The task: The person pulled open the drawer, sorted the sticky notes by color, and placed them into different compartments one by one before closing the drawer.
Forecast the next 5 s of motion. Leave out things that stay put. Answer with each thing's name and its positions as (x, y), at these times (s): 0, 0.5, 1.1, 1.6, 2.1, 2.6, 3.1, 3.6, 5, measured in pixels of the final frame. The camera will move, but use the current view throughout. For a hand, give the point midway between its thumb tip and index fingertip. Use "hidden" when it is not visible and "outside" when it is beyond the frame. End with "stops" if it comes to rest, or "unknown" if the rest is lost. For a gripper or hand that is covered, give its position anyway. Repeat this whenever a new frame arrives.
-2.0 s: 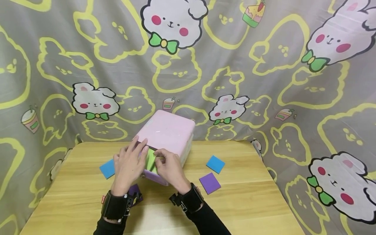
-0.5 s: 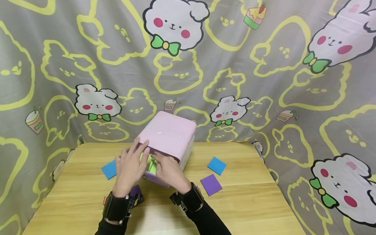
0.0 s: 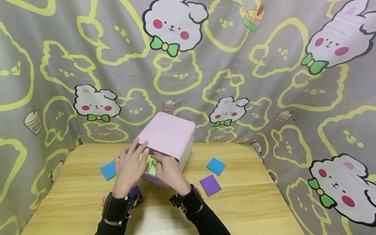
light purple plastic drawer: (152, 174) (152, 174) (152, 174) (152, 174) (152, 174) (152, 174) (152, 174) (152, 174) (158, 165)
right hand: (154, 160) (153, 155) (180, 126) (181, 122) stops

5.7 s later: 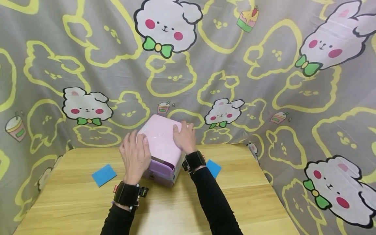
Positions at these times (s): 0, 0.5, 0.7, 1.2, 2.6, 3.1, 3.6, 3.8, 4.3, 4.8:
light blue plastic drawer: (157, 176) (157, 176) (157, 176) (157, 176) (157, 176) (153, 169) (152, 169) (152, 169) (152, 169) (150, 172)
left hand: (143, 139) (145, 136) (146, 135) (148, 133) (146, 163) (148, 173) (148, 175) (150, 175) (151, 177) (149, 181)

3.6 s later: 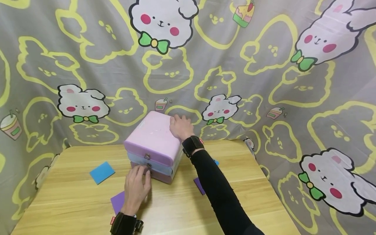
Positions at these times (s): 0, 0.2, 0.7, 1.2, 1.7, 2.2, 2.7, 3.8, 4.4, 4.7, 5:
light blue plastic drawer: (150, 166) (150, 166) (150, 165) (148, 169) (148, 169) (148, 167) (148, 168) (147, 171) (146, 172) stops
left hand: (147, 172) (148, 172) (149, 174) (148, 177) (147, 172) (147, 172) (146, 171) (144, 177) (143, 181) stops

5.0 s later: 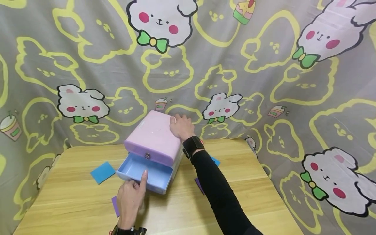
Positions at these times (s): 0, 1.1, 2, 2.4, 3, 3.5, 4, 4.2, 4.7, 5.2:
purple sticky note pad: (116, 205) (116, 205) (116, 205) (116, 205) (129, 200) (128, 200) (125, 201) (124, 202) (121, 204) (121, 206)
left hand: (142, 184) (141, 187) (136, 188) (123, 190) (128, 205) (124, 205) (124, 205) (124, 204) (124, 204) (118, 200)

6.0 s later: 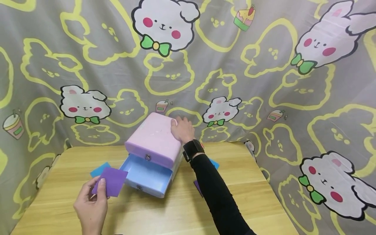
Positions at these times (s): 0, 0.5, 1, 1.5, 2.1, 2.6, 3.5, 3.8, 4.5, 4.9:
purple sticky note pad: (112, 182) (131, 170) (137, 167) (142, 169) (141, 171) (142, 171) (144, 172) stops
left hand: (102, 179) (123, 170) (131, 168) (135, 169) (136, 172) stops

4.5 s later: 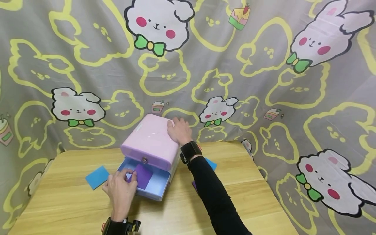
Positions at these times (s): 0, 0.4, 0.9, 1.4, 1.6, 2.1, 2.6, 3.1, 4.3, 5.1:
left hand: (133, 175) (134, 175) (134, 175) (134, 175) (133, 175) (133, 176) (129, 169) (134, 160) (143, 159) (142, 155)

